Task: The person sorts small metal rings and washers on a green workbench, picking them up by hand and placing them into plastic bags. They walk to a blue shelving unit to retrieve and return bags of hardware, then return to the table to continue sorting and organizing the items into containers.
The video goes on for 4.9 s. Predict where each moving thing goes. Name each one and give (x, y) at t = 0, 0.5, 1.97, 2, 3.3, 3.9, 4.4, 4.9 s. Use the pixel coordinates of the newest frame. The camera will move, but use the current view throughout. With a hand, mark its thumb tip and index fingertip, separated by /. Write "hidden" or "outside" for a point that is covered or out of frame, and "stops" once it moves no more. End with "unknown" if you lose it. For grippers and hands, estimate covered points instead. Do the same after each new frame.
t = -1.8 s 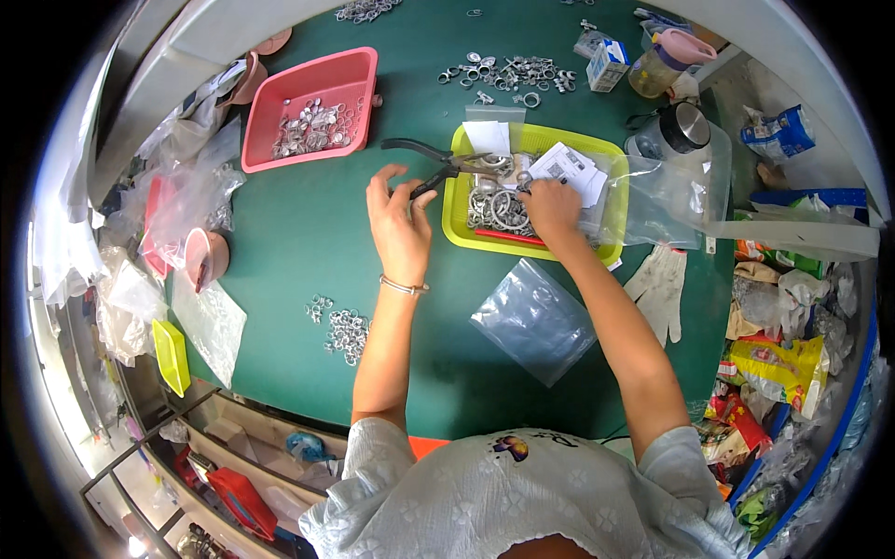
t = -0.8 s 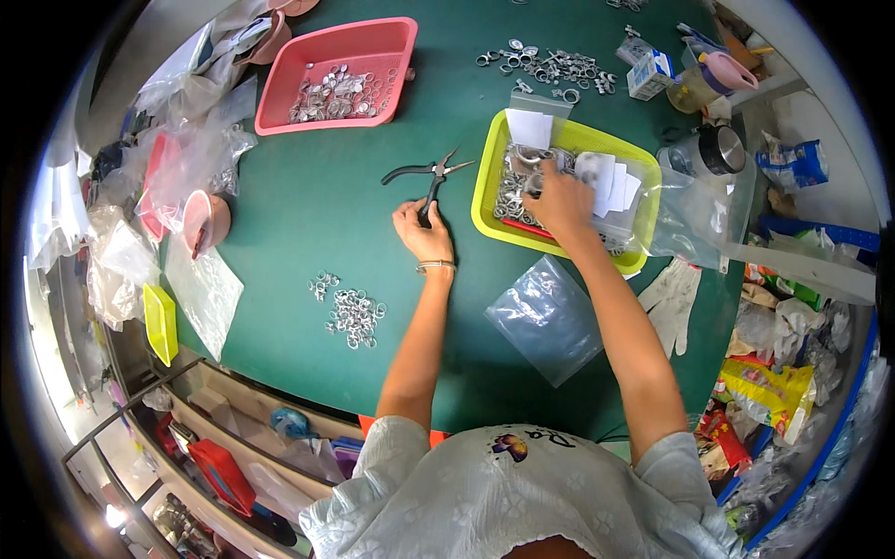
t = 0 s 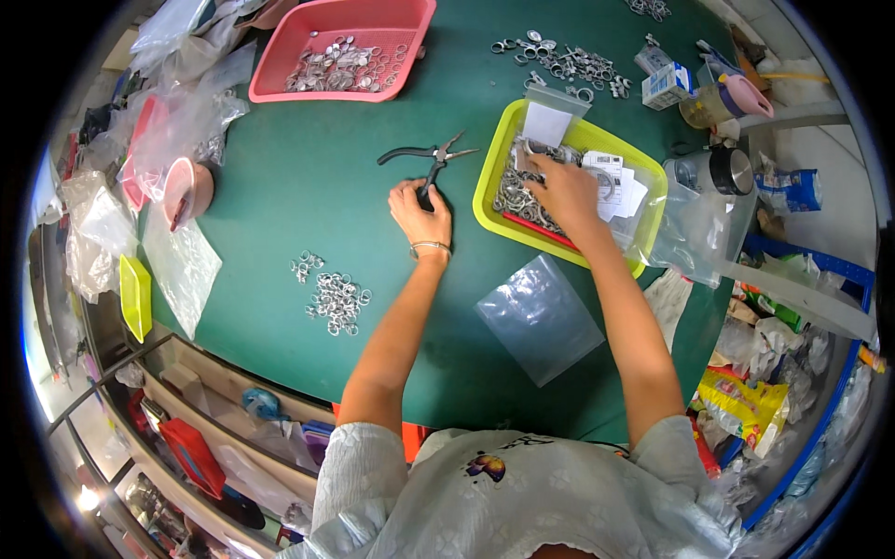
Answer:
right hand: (529, 185)/(534, 171) (526, 205)/(531, 194) (565, 201)/(564, 192) (568, 197)/(568, 189) (564, 224)/(565, 222) (556, 223)/(556, 223) (558, 211)/(565, 208) (560, 226)/(565, 220)

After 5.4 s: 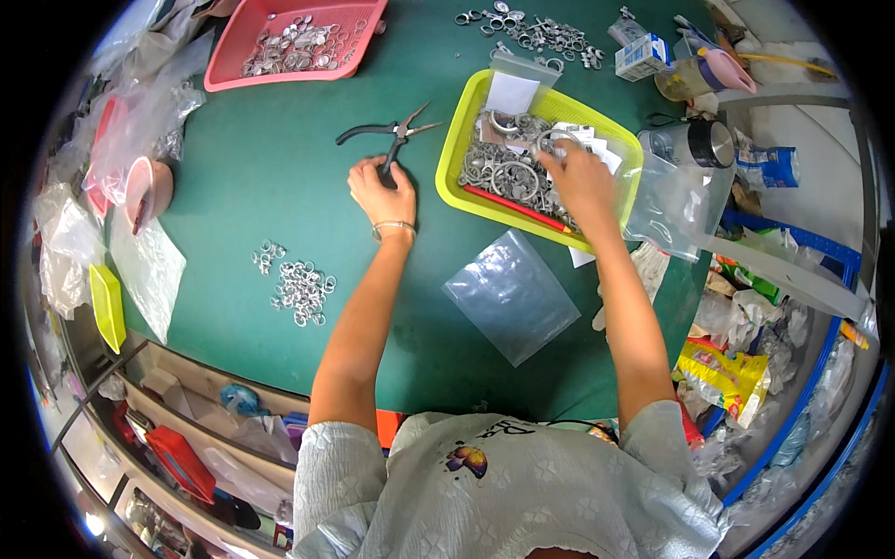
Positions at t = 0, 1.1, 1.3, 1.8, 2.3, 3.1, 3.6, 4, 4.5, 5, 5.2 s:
stack of white paper labels: (590, 145) (579, 142) (579, 153) (582, 150) (584, 145) (584, 145) (564, 136) (548, 135) (537, 141) (554, 165) (552, 167)
large silver bangle: (559, 147) (481, 170) (481, 170) (481, 170) (481, 170) (481, 170) (481, 170) (481, 170) hidden hidden hidden
right hand: (547, 159)/(562, 152) (539, 175)/(535, 159) (547, 205)/(547, 178) (579, 174)/(585, 158) (560, 190)/(565, 178) (577, 188)/(581, 174) (583, 136)/(610, 126) (563, 132)/(585, 139) (544, 143)/(558, 151) (560, 164)/(592, 163) (553, 154)/(585, 148)

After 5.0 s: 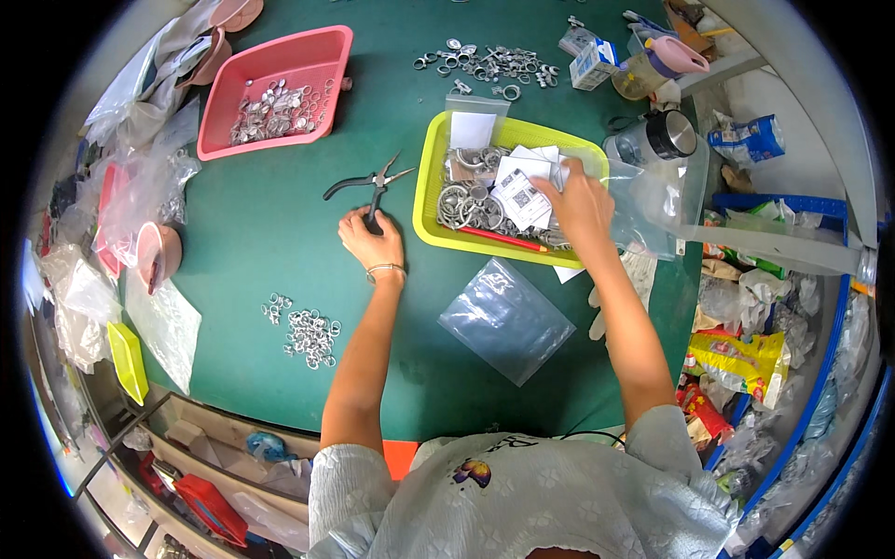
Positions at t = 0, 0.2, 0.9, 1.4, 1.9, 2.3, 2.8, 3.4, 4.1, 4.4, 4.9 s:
black-handled pliers: (382, 179) (382, 179) (380, 180) (380, 180) (381, 179) (380, 180) (381, 179) (382, 179) (406, 187) (492, 198) (489, 205)
stack of white paper labels: (524, 189) (525, 190) (505, 205) (503, 205) (511, 199) (516, 192) (524, 212) stops
small silver ring: hidden hidden hidden hidden hidden hidden hidden hidden (577, 343) (581, 352) (592, 361)
small silver ring: hidden hidden hidden hidden hidden hidden hidden hidden (574, 351) (580, 359) (593, 368)
right hand: (531, 187)/(563, 180) (525, 178)/(555, 166) (515, 221)/(523, 212) (513, 224)/(522, 217) (526, 210)/(539, 203) (527, 173)/(539, 160) (504, 178)/(511, 167) (531, 211)/(525, 209) (583, 347)/(571, 328) (590, 356)/(577, 334) (607, 366)/(592, 338)

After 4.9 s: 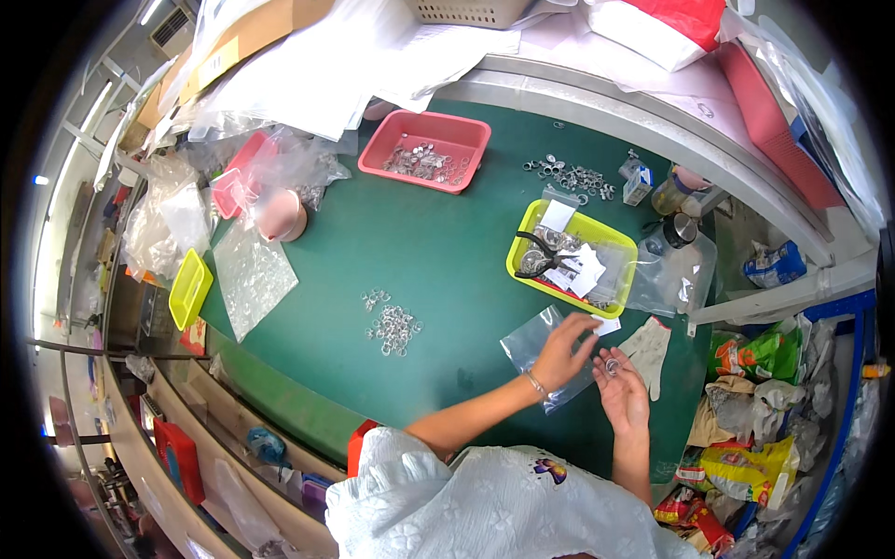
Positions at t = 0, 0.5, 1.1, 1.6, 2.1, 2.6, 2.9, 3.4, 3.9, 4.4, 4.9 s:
small silver ring: (611, 365) (631, 395) (685, 501) outside outside outside outside outside outside hidden hidden
small silver ring: (611, 370) (631, 403) (684, 522) hidden hidden hidden hidden hidden hidden hidden hidden
left hand: (594, 343)/(598, 323) (611, 413)/(626, 389) (673, 507)/(681, 502) outside outside outside outside outside outside unknown
right hand: (621, 367)/(612, 348) (651, 418)/(635, 368) (684, 530)/(696, 499) outside outside outside outside outside outside unknown

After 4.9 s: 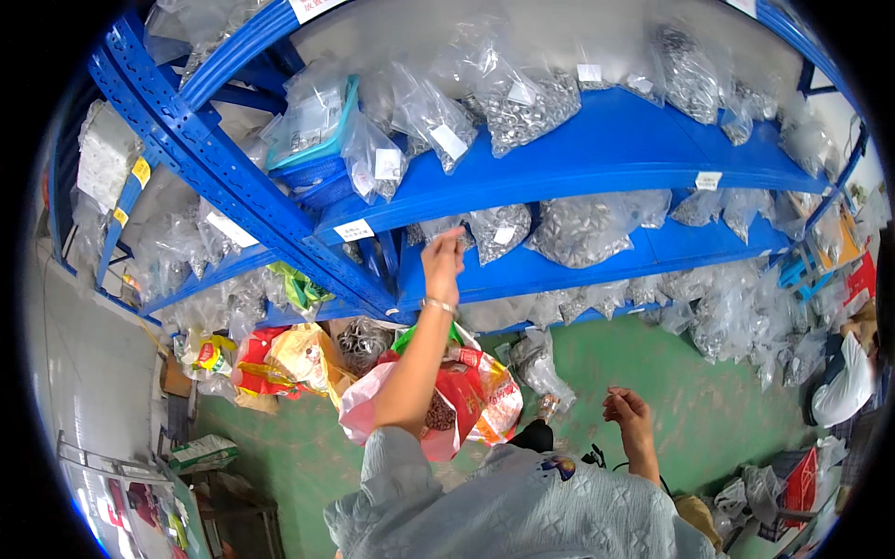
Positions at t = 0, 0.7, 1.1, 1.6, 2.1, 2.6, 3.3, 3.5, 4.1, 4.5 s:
left hand: (455, 238)/(463, 234) (459, 166)/(454, 167) (382, 104)/(388, 106) (421, 118)/(420, 126) (401, 138)/(402, 136) (438, 127)/(438, 128) (409, 137)/(410, 124) (523, 317)/(524, 308) outside outside
right hand: (617, 397)/(610, 394) (615, 318)/(608, 318) (618, 316)/(612, 315) (623, 316)/(618, 315) (624, 317)/(618, 317) (620, 319)/(615, 319) (611, 322)/(603, 322) (585, 343)/(576, 345) (407, 527)/(405, 529) outside

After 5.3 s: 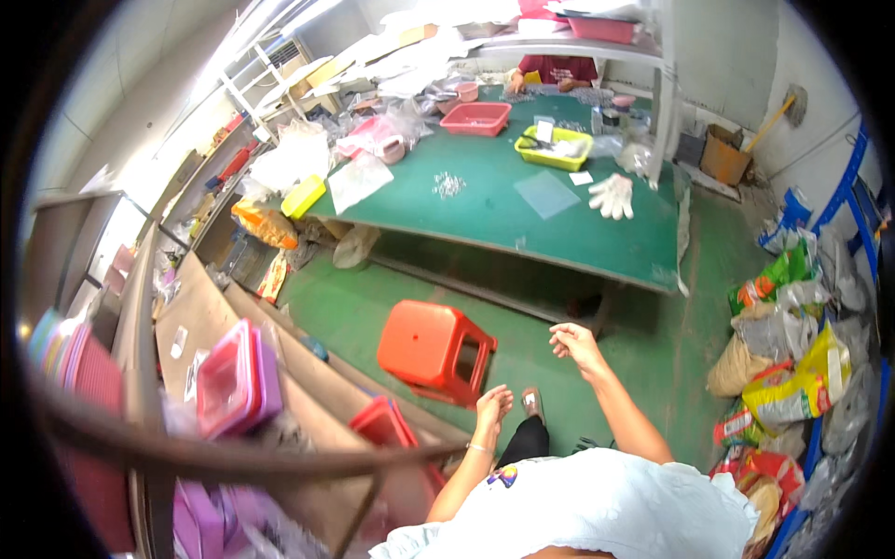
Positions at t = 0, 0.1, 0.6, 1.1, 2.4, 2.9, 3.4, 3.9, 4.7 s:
left hand: (500, 394)/(503, 388) (486, 344)/(488, 338) (438, 234)/(420, 231) (449, 227)/(427, 226) (529, 240)/(515, 230) (614, 288)/(615, 290) (638, 468)/(639, 471) outside unknown
right hand: (557, 334)/(551, 332) (536, 294)/(531, 293) (511, 186)/(509, 188) (506, 157)/(507, 153) (599, 326)/(599, 325) (641, 359)/(642, 359) (647, 471)/(644, 474) outside unknown

